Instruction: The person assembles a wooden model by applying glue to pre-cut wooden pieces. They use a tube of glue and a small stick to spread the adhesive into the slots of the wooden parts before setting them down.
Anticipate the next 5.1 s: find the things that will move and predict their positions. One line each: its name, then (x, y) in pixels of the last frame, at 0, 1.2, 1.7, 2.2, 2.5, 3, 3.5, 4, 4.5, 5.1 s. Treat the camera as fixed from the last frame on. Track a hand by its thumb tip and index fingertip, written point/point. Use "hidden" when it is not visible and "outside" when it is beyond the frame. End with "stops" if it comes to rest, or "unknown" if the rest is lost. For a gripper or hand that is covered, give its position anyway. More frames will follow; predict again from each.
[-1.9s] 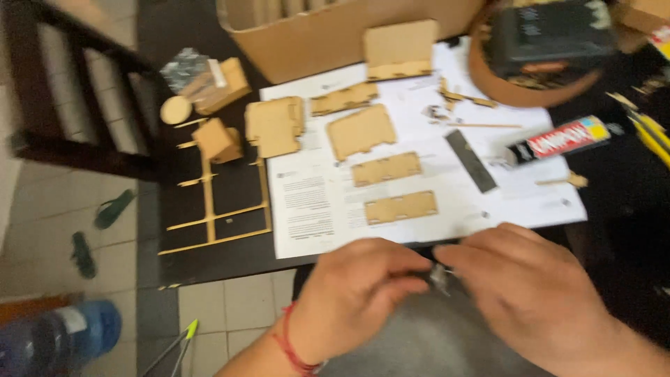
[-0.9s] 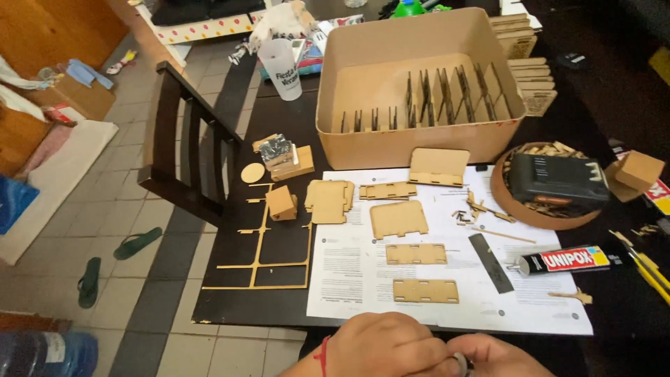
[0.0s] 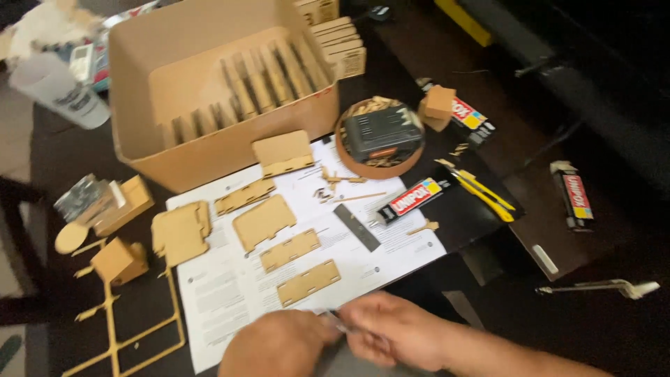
crumpled black glue tube: (340, 323) hidden hidden (412, 290) (404, 283) (412, 291) hidden hidden hidden hidden
Unipox glue carton: (574, 197) (592, 179) (539, 216) (465, 271) (458, 279) (453, 288) (444, 293) (420, 327) outside outside
right hand: (360, 304)/(341, 327) (565, 187)/(589, 172) (550, 226)/(558, 202) (473, 273)/(467, 256) (468, 275)/(455, 265) (458, 301)/(446, 267) (445, 309)/(440, 274) (406, 347)/(410, 302) outside/(384, 317) (375, 362)/(369, 317)

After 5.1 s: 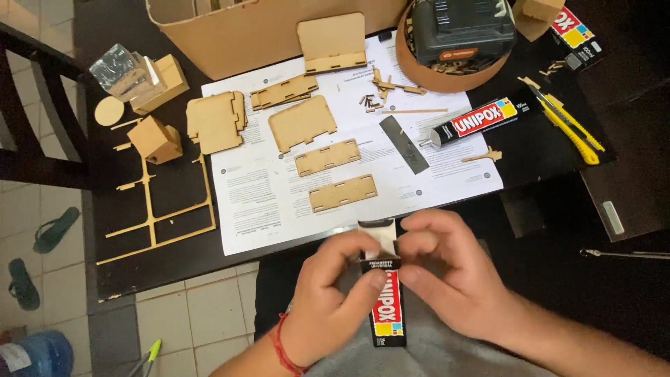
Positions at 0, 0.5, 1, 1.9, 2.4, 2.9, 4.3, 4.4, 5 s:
Unipox glue carton: (385, 298) (380, 298) (379, 300) outside (111, 5) (136, 37) stops
thin wooden stick: (417, 111) (417, 111) (417, 111) (417, 111) (417, 111) (407, 111) (385, 146) (385, 161) (364, 182)
slotted rectangular wooden panel: (342, 193) (342, 193) (342, 193) (342, 193) (342, 193) (342, 193) (340, 177) stops
left hand: (379, 274)/(370, 251) (358, 251)/(370, 251) (361, 257)/(370, 252) outside unknown
right hand: (407, 275)/(409, 231) (399, 274)/(402, 247) (395, 277)/(393, 251) (409, 211)/(409, 209) (450, 180)/(440, 178) (428, 99)/(441, 114) (392, 164)/(391, 163) (400, 169)/(399, 171) (381, 188)/(379, 187)

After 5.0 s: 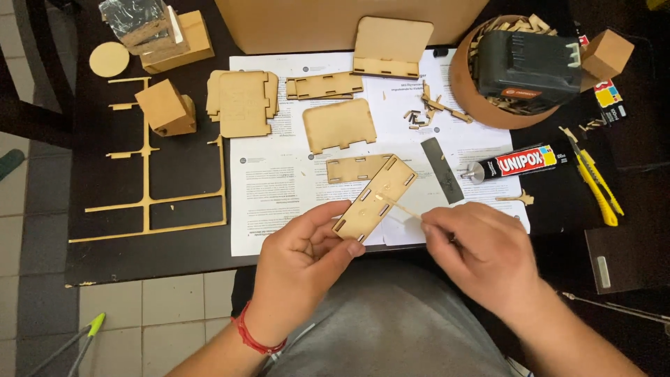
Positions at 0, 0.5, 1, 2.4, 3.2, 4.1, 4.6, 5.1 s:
thin wooden stick: (404, 209) (404, 218) (417, 204) (411, 206) (417, 215) (407, 227) (424, 209) (424, 215)
slotted rectangular wooden panel: (375, 199) (379, 203) (380, 205) (379, 212) (379, 215) (382, 220) stops
left hand: (355, 247)/(349, 207) (354, 251)/(349, 212) (354, 251)/(351, 215) (355, 256)/(351, 221) (356, 259)/(351, 224) (357, 265)/(355, 230) stops
right hand: (432, 225)/(429, 223) (433, 232)/(430, 226) (442, 222)/(439, 218) (432, 224)/(428, 221) (442, 230)/(436, 227) (433, 237)/(428, 242) (452, 220)/(446, 225) (444, 223)/(437, 225)

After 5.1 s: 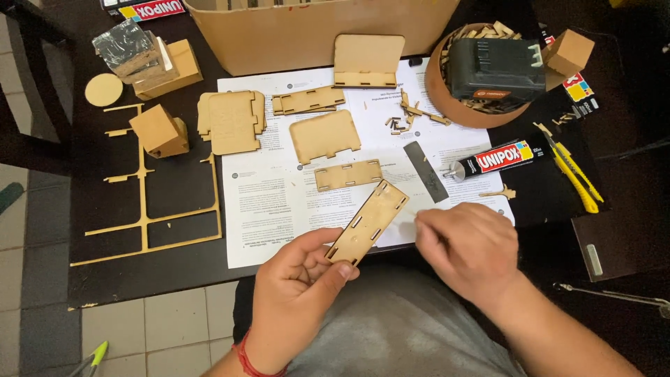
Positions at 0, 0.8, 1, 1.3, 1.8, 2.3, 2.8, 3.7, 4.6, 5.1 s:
thin wooden stick: (408, 213) (402, 231) (423, 201) (428, 201) (428, 219) (442, 216) (452, 210) (409, 229) (423, 226) (408, 244)
slotted rectangular wooden panel: (367, 224) (366, 223) (370, 228) (372, 234) (372, 234) (375, 237) (379, 237) (385, 221) (389, 216) (391, 216)
left hand: (347, 268)/(341, 234) (345, 267)/(338, 233) (345, 269)/(341, 236) (341, 269)/(344, 238) (340, 269)/(343, 237) (342, 270)/(348, 238) (346, 271)/(350, 238) (360, 264)/(356, 231) (366, 267)/(358, 225) (370, 267)/(361, 227)
right hand: (427, 218)/(421, 221) (430, 238)/(428, 245) (450, 213)/(447, 210) (466, 195)/(451, 194) (478, 211)/(452, 204) (493, 209)/(467, 202) (490, 202)/(478, 201) (436, 244)/(435, 241) (441, 242)/(438, 238) (429, 251)/(424, 249)

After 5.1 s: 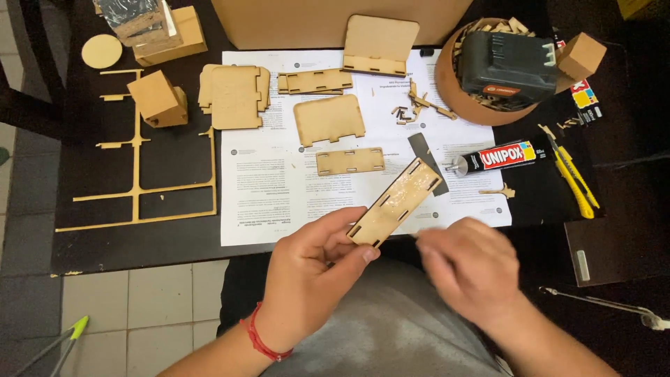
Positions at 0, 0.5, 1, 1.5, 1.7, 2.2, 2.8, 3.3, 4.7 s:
thin wooden stick: (408, 234) (410, 216) (395, 237) (435, 222) (449, 200) (433, 197) (453, 213) (415, 226) (390, 231)
slotted rectangular wooden panel: (395, 204) (395, 207) (393, 207) (393, 211) (396, 215) (397, 223) (398, 213) (398, 206) (405, 201)
right hand: (429, 241)/(424, 240) (430, 233)/(425, 229) (425, 248)/(420, 247) (457, 232)/(449, 230) (489, 197)/(480, 199) (478, 192)/(465, 188) (487, 213)/(474, 209) (445, 234)/(450, 235) (414, 246)/(413, 241)

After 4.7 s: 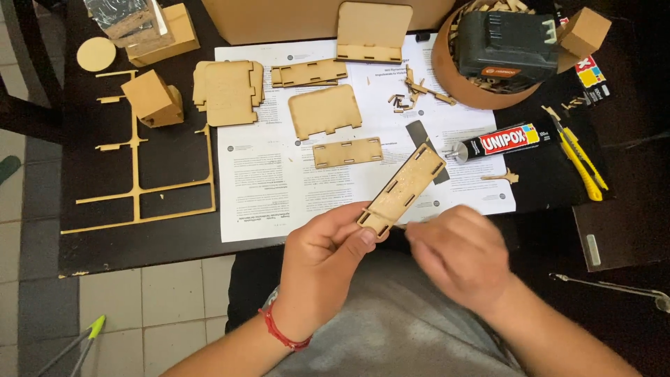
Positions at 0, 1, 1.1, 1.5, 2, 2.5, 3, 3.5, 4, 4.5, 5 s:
thin wooden stick: (389, 221) (414, 202) (418, 206) (449, 212) (461, 165) (461, 165) (461, 165) (461, 165) hidden hidden hidden
slotted rectangular wooden panel: (402, 190) (398, 195) (399, 197) (411, 206) (334, 161) (341, 166) (351, 166) (351, 157) (338, 160) (331, 168) (329, 168)
full Unipox glue tube: (502, 140) (502, 140) (502, 140) (502, 140) (502, 140) (502, 143) (491, 143) (500, 134) (356, 171) (342, 171) (345, 171)
left hand: (370, 234)/(371, 205) (359, 227)/(365, 198) (359, 227)/(366, 200) (361, 229)/(367, 204) (310, 191)/(305, 171) (314, 193)/(311, 171) (322, 191)/(319, 169) (324, 190)/(323, 165) (328, 193)/(319, 160) stops
right hand: (413, 235)/(412, 230) (459, 204)/(443, 203) (465, 203)/(448, 201) (466, 202)/(461, 208) (536, 188)/(535, 183) (494, 162)/(490, 145) (481, 161)/(475, 136) (487, 155)/(481, 114) (374, 194)/(382, 161) (361, 184)/(361, 161) (368, 178)/(371, 165)

